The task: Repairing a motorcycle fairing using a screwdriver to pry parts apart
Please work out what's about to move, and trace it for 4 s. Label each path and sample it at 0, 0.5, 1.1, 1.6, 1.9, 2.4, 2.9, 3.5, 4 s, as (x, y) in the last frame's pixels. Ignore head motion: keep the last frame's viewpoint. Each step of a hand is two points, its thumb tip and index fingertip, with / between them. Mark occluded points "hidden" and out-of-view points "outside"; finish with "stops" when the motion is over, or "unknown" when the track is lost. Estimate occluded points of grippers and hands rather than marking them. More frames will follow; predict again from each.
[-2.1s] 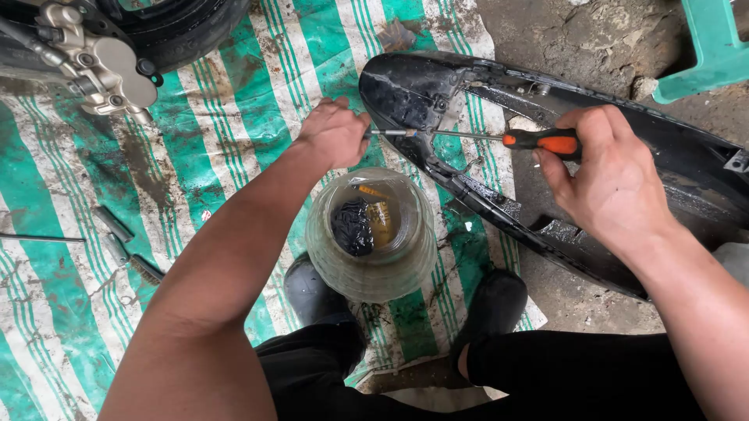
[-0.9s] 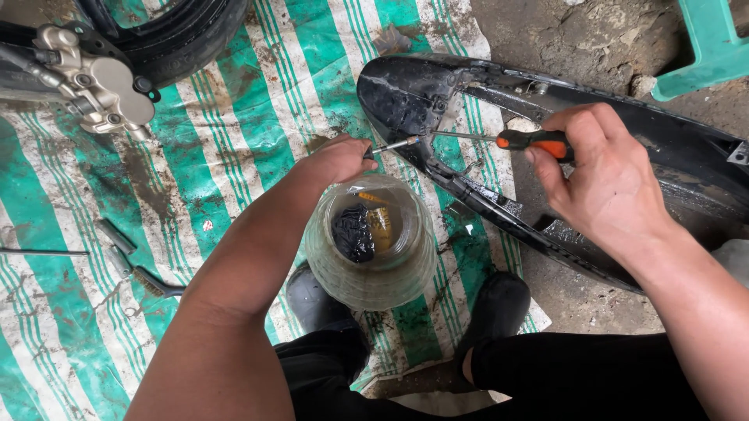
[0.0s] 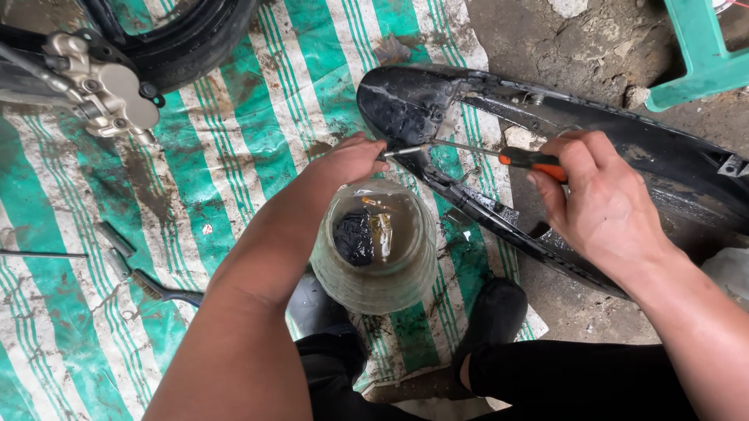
orange and black screwdriver: (503, 157) (531, 137) (527, 102) (537, 100) (541, 102) (531, 98) (527, 92) (517, 99) (516, 94)
black-handled soldering iron: (386, 154) (375, 113) (400, 96) (395, 90) (401, 91) (411, 94) (407, 99) stops
black motorcycle fairing: (556, 185) (569, 193) (558, 180) (560, 182) (559, 181) (558, 178) (554, 177) (551, 177) (547, 174)
left hand: (388, 168)/(378, 164) (370, 127)/(357, 120) (383, 103)/(377, 101) (379, 99)/(379, 91) (380, 95)/(384, 94) (383, 102)/(385, 102) (382, 108)/(386, 105) stops
right hand: (537, 178)/(553, 151) (568, 153)/(584, 130) (562, 106)/(576, 90) (578, 101)/(596, 85) (581, 100)/(602, 84) (573, 97)/(590, 83) (565, 93)/(581, 75) (553, 106)/(565, 84) (555, 96)/(567, 72)

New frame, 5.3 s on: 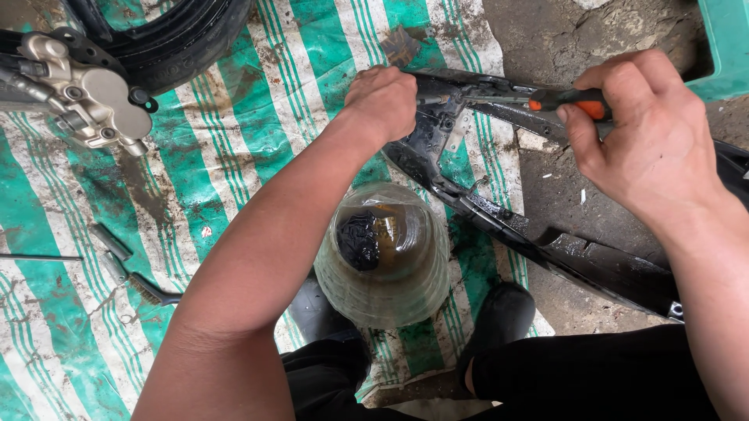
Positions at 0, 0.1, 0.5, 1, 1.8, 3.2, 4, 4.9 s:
orange and black screwdriver: (535, 103) (537, 101) (536, 91) (547, 83) (541, 96) (558, 114) (558, 135) (520, 98)
left hand: (394, 108)/(403, 100) (394, 108)/(403, 100) (392, 111)/(402, 99) (393, 112)/(402, 104) (391, 103)/(405, 106) (380, 103)/(391, 104) (395, 129)/(400, 133) (406, 133)/(397, 139)
right hand: (573, 113)/(585, 84) (577, 111)/(588, 78) (583, 111)/(577, 75) (606, 109)/(607, 50) (579, 102)/(590, 76) (616, 84)/(619, 107) (612, 131)/(612, 143) (481, 152)/(495, 156)

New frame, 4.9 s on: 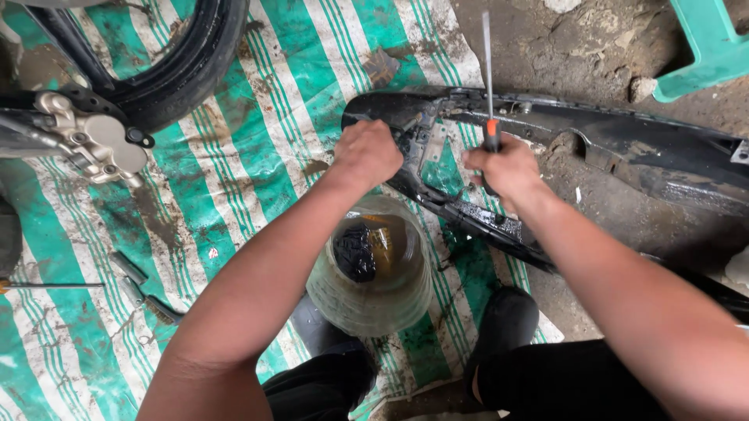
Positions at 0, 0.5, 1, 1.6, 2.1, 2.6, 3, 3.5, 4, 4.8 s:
orange and black screwdriver: (490, 105) (464, 95) (461, 97) stops
black-handled soldering iron: hidden hidden (396, 146) (388, 135) (386, 137) (389, 137) (389, 137) (386, 135) (388, 134) (379, 134)
black motorcycle fairing: (559, 193) (545, 187) stops
left hand: (388, 147)/(382, 153) (404, 144)/(393, 143) (397, 162)/(391, 161) (374, 148)/(376, 148) (375, 148)/(377, 147) (376, 149)/(378, 147) (374, 150)/(377, 148) (373, 147)/(374, 143) (375, 144)/(377, 144) (374, 142)/(379, 132)
right hand: (459, 160)/(474, 163) (425, 132)/(431, 132) stops

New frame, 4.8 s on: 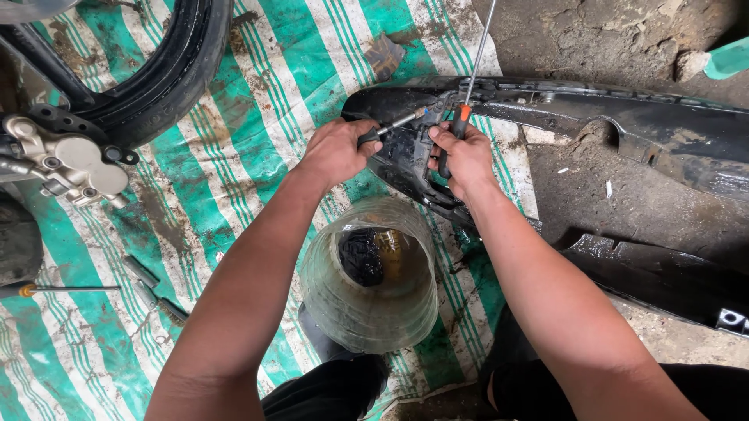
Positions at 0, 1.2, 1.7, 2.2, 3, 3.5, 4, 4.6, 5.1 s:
orange and black screwdriver: (469, 89) (427, 65) (431, 66) (436, 63) (437, 63) (436, 62) (438, 63) (437, 65) (431, 70)
left hand: (376, 141)/(382, 128) (378, 142)/(379, 135) (380, 144)/(382, 138) (373, 146)/(372, 140) (379, 145)/(376, 134) (378, 142)/(366, 146) (384, 153)/(379, 138) (387, 150)/(383, 142) (380, 151)/(375, 146)
right hand: (430, 126)/(438, 129) (448, 114)/(451, 112) (452, 113)/(445, 105) (452, 114)/(441, 105) (449, 114)/(442, 105) (448, 113)/(441, 105) (451, 115)/(442, 105) stops

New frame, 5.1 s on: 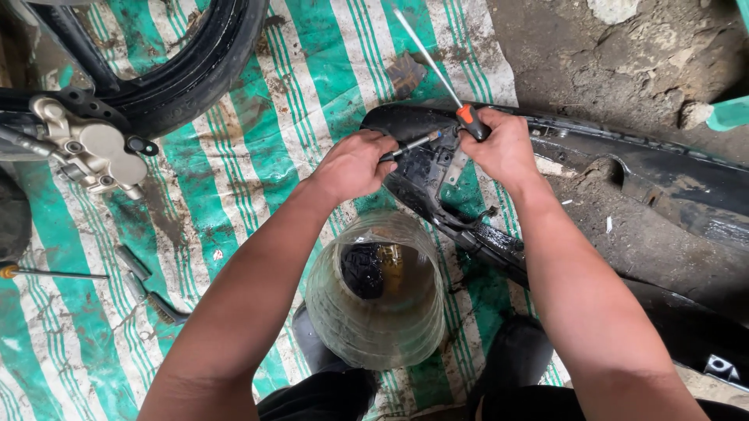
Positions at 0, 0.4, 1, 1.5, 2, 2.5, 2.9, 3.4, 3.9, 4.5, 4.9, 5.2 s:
orange and black screwdriver: (452, 91) (456, 94) (453, 86) (456, 88) (481, 88) (483, 87) (483, 88) (482, 88) (479, 89) stops
black-handled soldering iron: (400, 150) (407, 142) (406, 144) (408, 126) (418, 107) (419, 93) (413, 108) (415, 106) (419, 102) (417, 107) (419, 115) (415, 117)
left hand: (395, 163)/(390, 158) (396, 155)/(390, 156) (394, 158)/(395, 151) (371, 133)/(403, 120) (394, 96)/(412, 107) (390, 84)/(423, 87) (392, 114)/(407, 108) (383, 103)/(409, 106) (387, 95)/(401, 101) (392, 105)/(395, 117) (395, 116)/(397, 112) (392, 123)/(409, 115)

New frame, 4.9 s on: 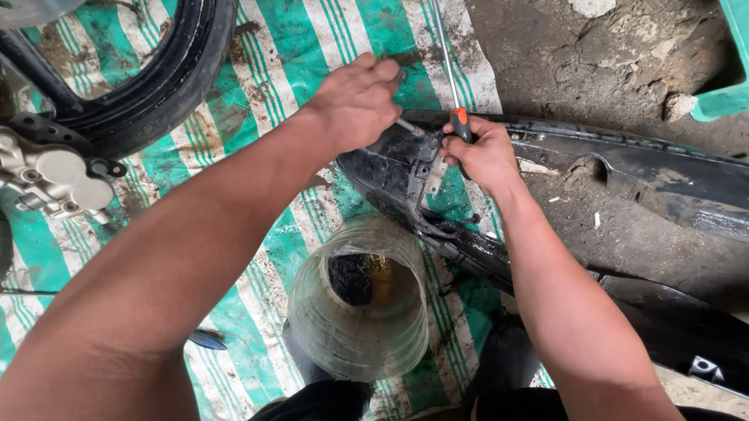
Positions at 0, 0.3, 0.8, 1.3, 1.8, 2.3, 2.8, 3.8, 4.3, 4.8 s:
orange and black screwdriver: (454, 94) (455, 93) (447, 96) (455, 94) (465, 93) (494, 114) (478, 102) (449, 108) (442, 108) (448, 110)
black-handled soldering iron: (399, 122) (395, 123) (395, 122) (384, 131) (382, 155) (404, 173) (412, 163) (414, 164) (421, 168) (416, 161)
black motorcycle fairing: (562, 221) (561, 220) (561, 220) (562, 220) (566, 222) (586, 235) (572, 226) stops
left hand: (374, 124)/(377, 119) (372, 130)/(389, 121) (369, 131)/(384, 125) (375, 141)/(385, 130) (374, 175)/(379, 160) (393, 193)/(397, 183) (402, 190)/(396, 187) (402, 189)/(398, 190) (420, 196)/(411, 186) (415, 191)/(410, 175)
right hand: (444, 139)/(445, 132) (444, 138)/(446, 131) (443, 149)/(439, 132) (446, 145)/(443, 127) (452, 139)/(452, 121) (475, 167)/(473, 148) (468, 155)/(465, 134) (455, 157)/(446, 140) (451, 159)/(443, 125) (457, 162)/(447, 127)

